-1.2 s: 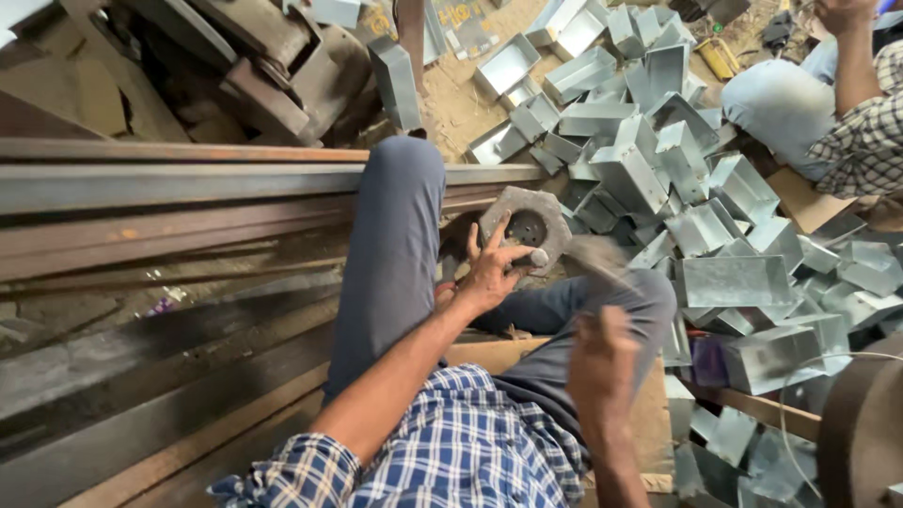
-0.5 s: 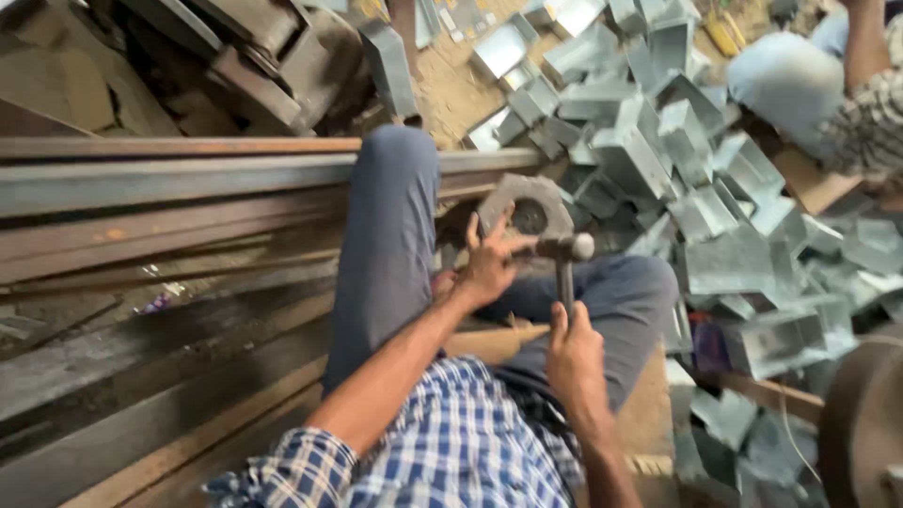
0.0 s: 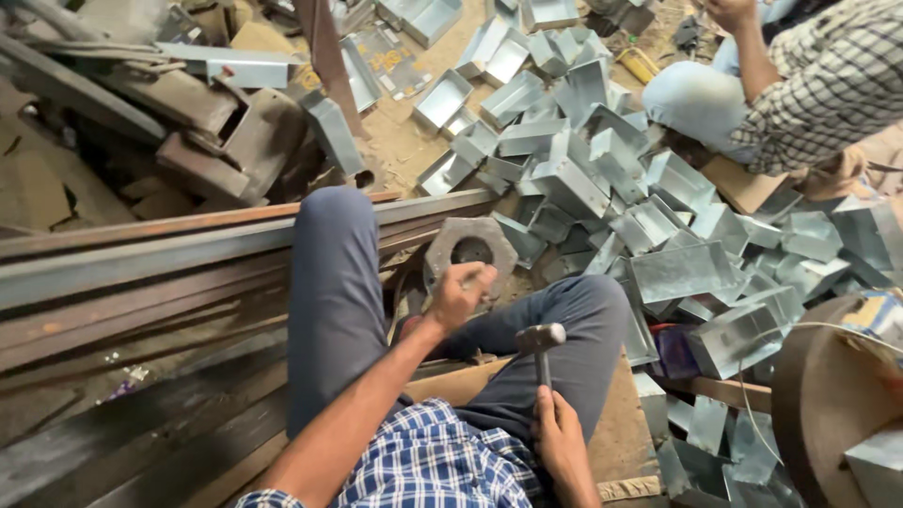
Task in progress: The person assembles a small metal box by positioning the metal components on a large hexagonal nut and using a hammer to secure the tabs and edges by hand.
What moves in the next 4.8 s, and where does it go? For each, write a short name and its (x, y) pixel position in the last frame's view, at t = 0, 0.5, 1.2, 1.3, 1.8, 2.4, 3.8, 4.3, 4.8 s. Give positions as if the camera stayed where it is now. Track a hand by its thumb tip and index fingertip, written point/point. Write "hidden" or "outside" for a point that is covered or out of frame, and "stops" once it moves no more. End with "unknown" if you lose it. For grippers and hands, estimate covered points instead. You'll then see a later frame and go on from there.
hammer: (540, 353) (541, 340) (553, 337) stops
steel punch: (473, 279) (440, 303) hidden hidden hidden hidden (450, 280) (459, 287) (486, 340)
left hand: (494, 277)/(490, 288) (458, 297)/(453, 316) (473, 366)/(463, 363) (478, 339)/(472, 332) (479, 294)/(475, 282) (463, 377)/(460, 360) (467, 289)/(467, 276) (477, 296)/(476, 281) (476, 323)/(493, 317)
right hand: (545, 386)/(537, 411) (542, 379)/(529, 404) (553, 374)/(542, 400) stops

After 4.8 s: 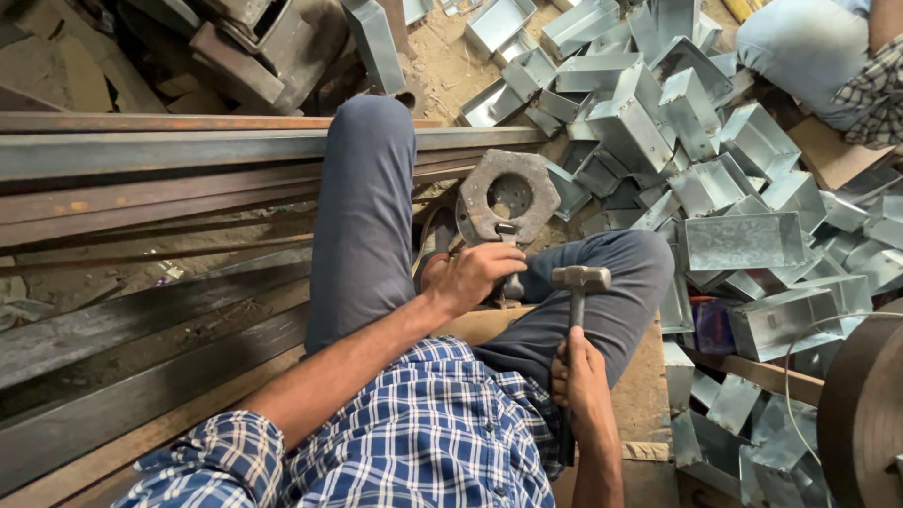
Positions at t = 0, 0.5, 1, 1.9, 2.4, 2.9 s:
hammer: (578, 294) (581, 290) (542, 295) (572, 295) (578, 307) (593, 303)
steel punch: (511, 286) (518, 273) (516, 262) (517, 264) hidden hidden
left hand: (502, 268)/(522, 263) (509, 264)/(524, 254) (508, 263)/(522, 249) (511, 269)/(522, 254) (468, 338)/(468, 331) (515, 246)/(515, 234)
right hand: (578, 330)/(562, 354) (575, 330)/(560, 348) (554, 338)/(568, 343) (564, 342)/(558, 354) (573, 351)/(559, 378) (591, 343)/(575, 370)

